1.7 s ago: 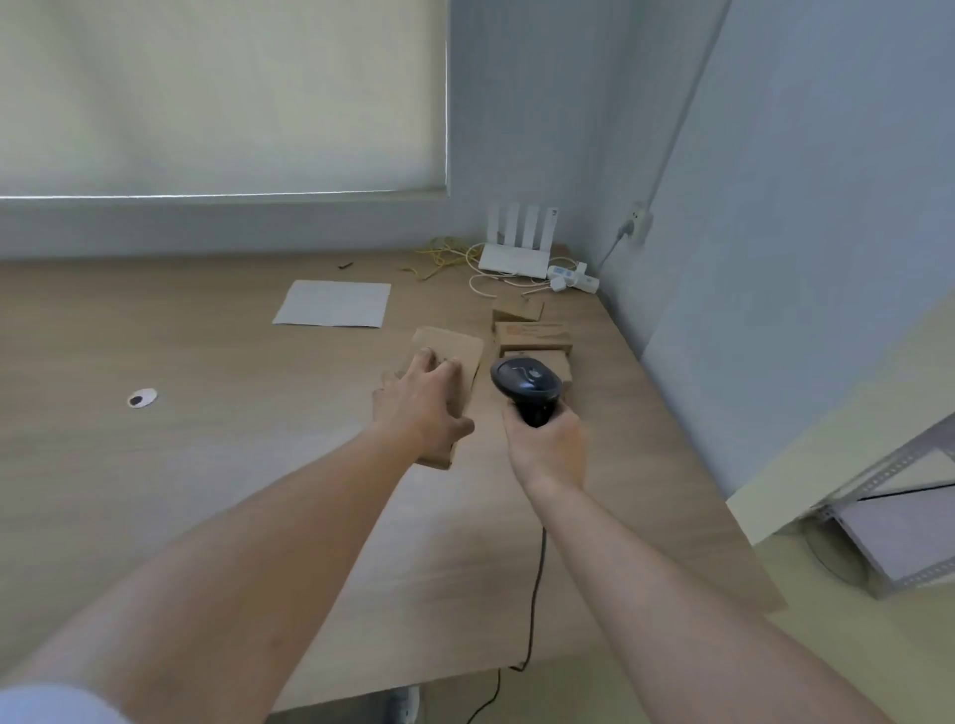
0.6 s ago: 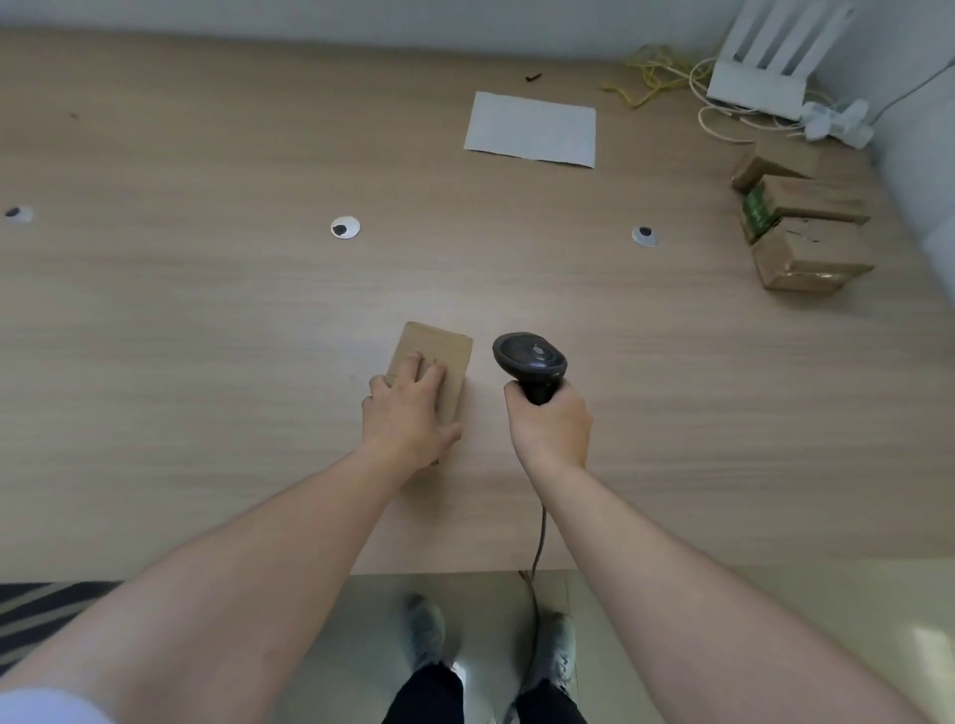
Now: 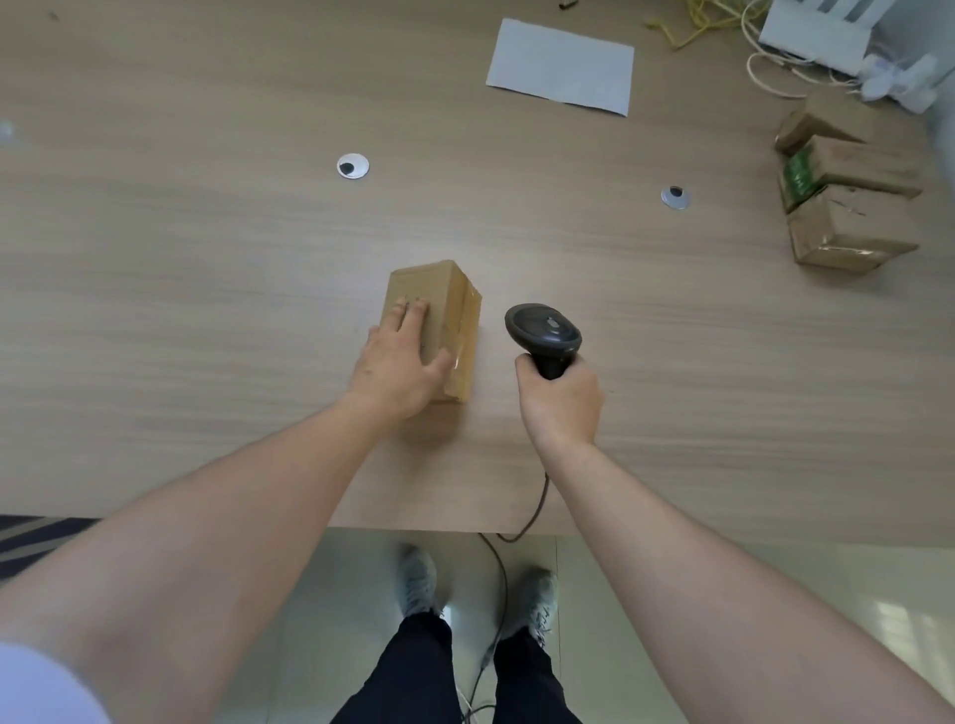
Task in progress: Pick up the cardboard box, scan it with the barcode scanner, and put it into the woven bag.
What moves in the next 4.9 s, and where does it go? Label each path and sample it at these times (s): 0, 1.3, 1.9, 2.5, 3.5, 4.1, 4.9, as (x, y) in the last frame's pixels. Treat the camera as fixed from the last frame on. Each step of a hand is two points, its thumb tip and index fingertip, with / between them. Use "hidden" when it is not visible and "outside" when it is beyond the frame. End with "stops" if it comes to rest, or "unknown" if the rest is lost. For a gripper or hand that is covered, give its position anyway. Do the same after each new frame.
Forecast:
black barcode scanner: (545, 336) (513, 350) (505, 355) (528, 353) (543, 348) (549, 352) (559, 350)
cardboard box with label marked 2596: (433, 330) (414, 339) (421, 332) (433, 323) (446, 318) (450, 318) (437, 285)
left hand: (447, 350)/(418, 302) (398, 393)/(378, 322) (393, 375)/(375, 323) (405, 362)/(390, 314) (423, 362)/(397, 313) (437, 330)/(413, 274) (439, 330)/(399, 283)
right hand: (528, 355)/(535, 368) (506, 382)/(520, 394) (505, 389)/(522, 403) (527, 388)/(544, 400) (540, 383)/(563, 401) stops

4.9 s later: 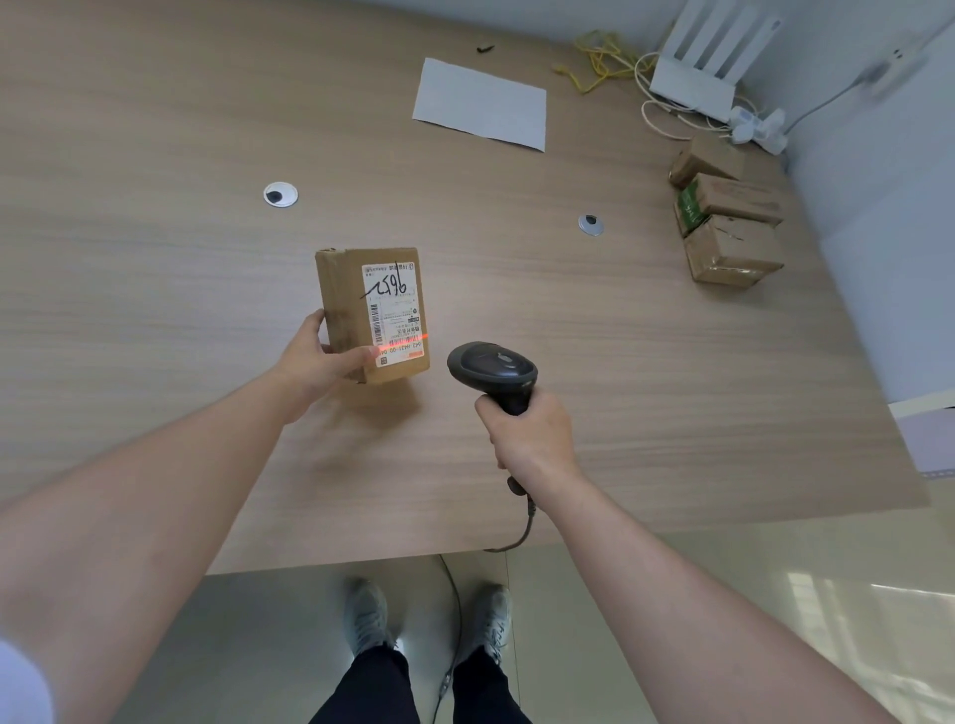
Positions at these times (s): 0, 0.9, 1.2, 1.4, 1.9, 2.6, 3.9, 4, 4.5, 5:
black barcode scanner: (495, 372) (486, 368) (494, 358) (505, 359) (505, 348) outside hidden hidden hidden hidden
cardboard box with label marked 2596: (375, 313) (391, 354) (402, 347) (404, 343) (363, 377) hidden hidden hidden hidden hidden
left hand: (379, 357)/(336, 312) (381, 378)/(350, 334) (438, 375)/(399, 317) (439, 377)/(404, 324) (413, 385)/(353, 319) outside unknown
right hand: (485, 406)/(500, 424) (475, 397)/(487, 415) (481, 386)/(489, 402) (492, 385)/(503, 402) (498, 388)/(510, 404) outside unknown

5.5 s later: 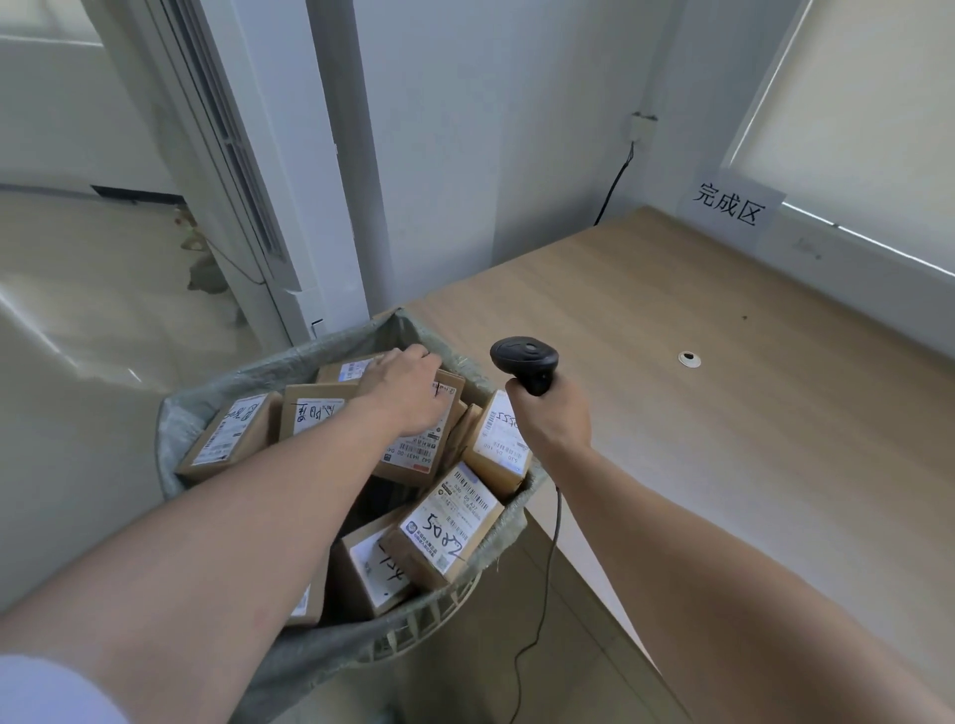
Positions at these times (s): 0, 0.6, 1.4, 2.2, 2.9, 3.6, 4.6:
black barcode scanner: (525, 361) (663, 482) hidden hidden hidden hidden hidden
cardboard box with label marked 2596: (418, 430) (398, 422) hidden hidden hidden hidden hidden
left hand: (448, 388)/(438, 357) (542, 468)/(553, 429) outside unknown
right hand: (518, 383)/(522, 400) (641, 507)/(633, 529) unknown

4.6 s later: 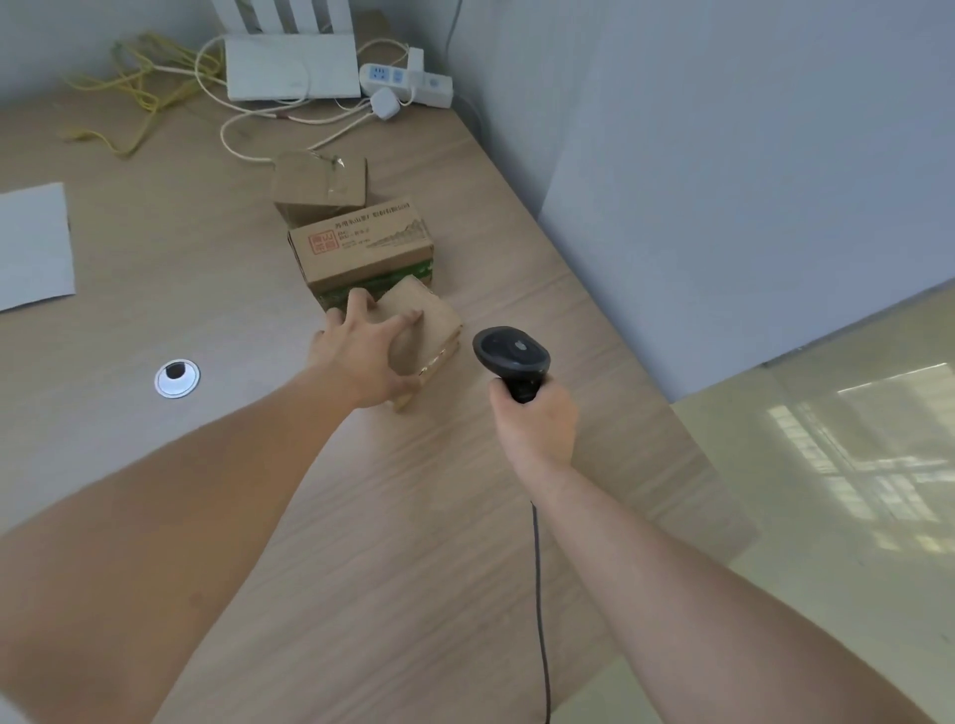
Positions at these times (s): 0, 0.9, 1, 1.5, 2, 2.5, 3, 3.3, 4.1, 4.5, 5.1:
black barcode scanner: (513, 358) (300, 534) (227, 575) outside outside outside outside outside outside outside outside
taped cardboard box with blue-and-white label: (410, 337) (240, 493) (191, 528) outside outside outside outside outside outside outside outside
left hand: (424, 383)/(417, 309) (247, 610)/(188, 536) (183, 666)/(116, 595) outside outside outside outside outside outside outside outside
right hand: (495, 384)/(503, 398) (279, 581)/(309, 579) (215, 623)/(248, 626) outside outside outside outside outside outside outside outside

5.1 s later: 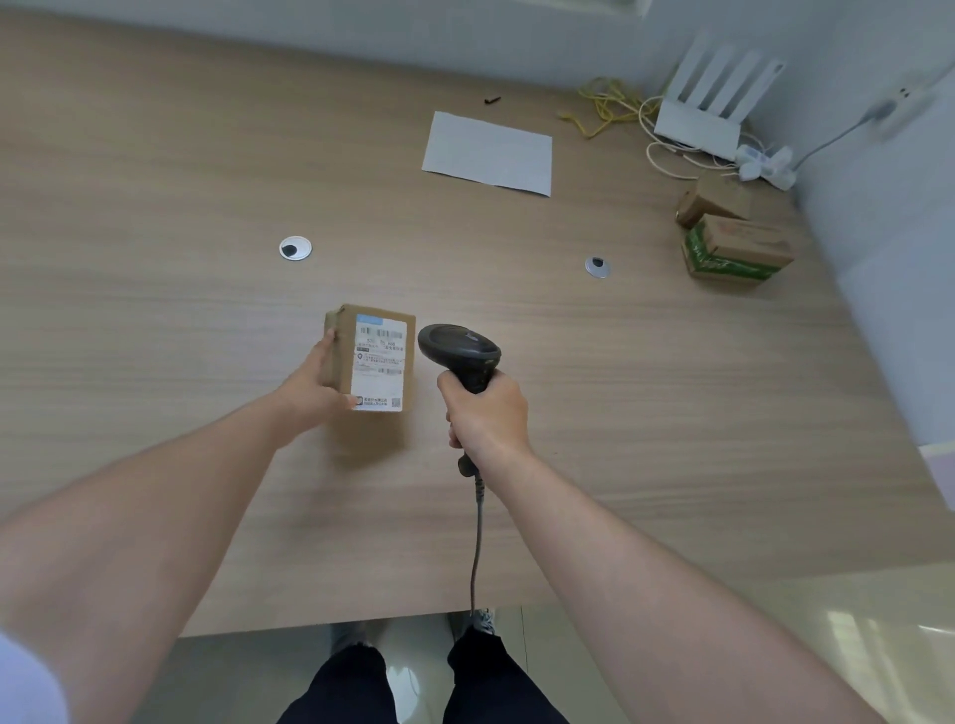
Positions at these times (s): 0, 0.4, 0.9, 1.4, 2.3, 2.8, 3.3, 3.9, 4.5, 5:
black barcode scanner: (461, 352) (473, 350) (457, 345) (329, 362) hidden hidden hidden hidden hidden hidden
taped cardboard box with blue-and-white label: (370, 358) (392, 390) (377, 403) (232, 438) outside hidden hidden hidden hidden hidden
left hand: (349, 407)/(331, 335) (395, 397)/(369, 347) (411, 422)/(367, 371) (291, 444)/(186, 398) unknown
right hand: (449, 379)/(450, 396) (460, 369)/(463, 382) (448, 370)/(454, 382) (339, 400)/(350, 412) unknown

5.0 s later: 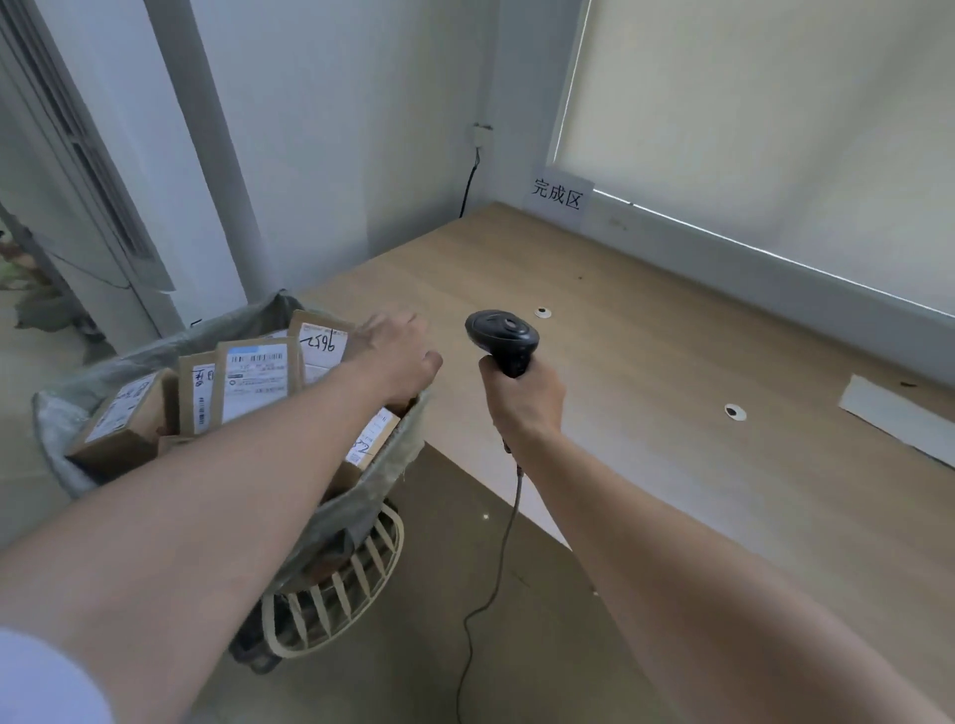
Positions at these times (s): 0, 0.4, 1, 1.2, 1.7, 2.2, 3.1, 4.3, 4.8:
black barcode scanner: (504, 337) (760, 388) outside outside outside outside outside outside outside
left hand: (434, 350)/(418, 334) (659, 389)/(641, 355) outside outside outside outside outside outside outside
right hand: (491, 363)/(494, 381) (739, 411)/(739, 433) outside outside outside outside outside outside outside

